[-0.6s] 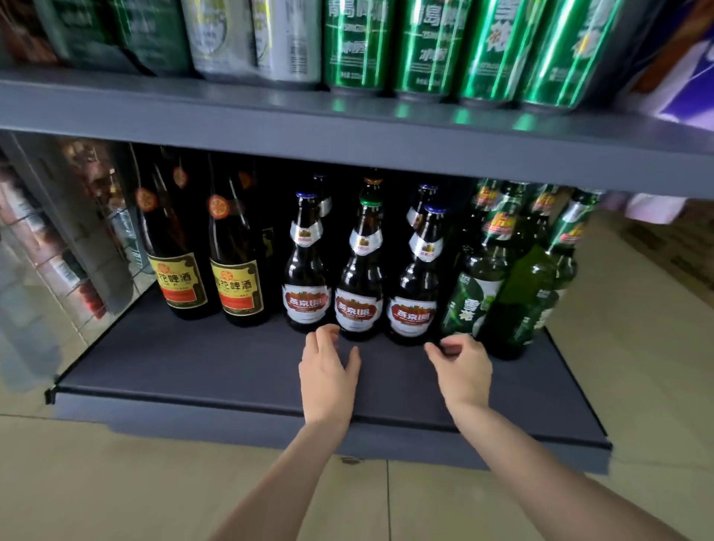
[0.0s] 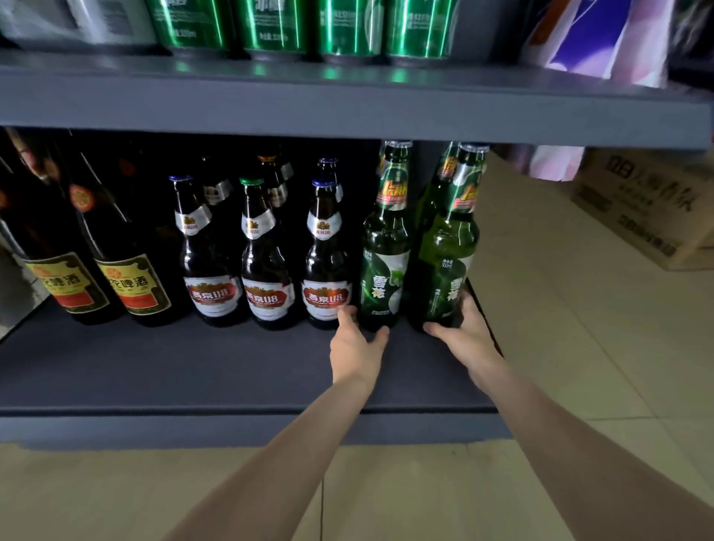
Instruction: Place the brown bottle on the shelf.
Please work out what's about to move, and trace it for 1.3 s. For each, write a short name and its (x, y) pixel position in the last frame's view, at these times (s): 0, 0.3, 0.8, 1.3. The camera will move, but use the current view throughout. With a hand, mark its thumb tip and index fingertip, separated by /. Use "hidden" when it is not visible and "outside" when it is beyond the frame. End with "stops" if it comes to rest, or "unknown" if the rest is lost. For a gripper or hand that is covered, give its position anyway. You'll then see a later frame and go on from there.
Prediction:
right hand: (422, 324)/(448, 288) (419, 325)/(445, 299) (419, 317)/(452, 307) (422, 318)/(454, 311)

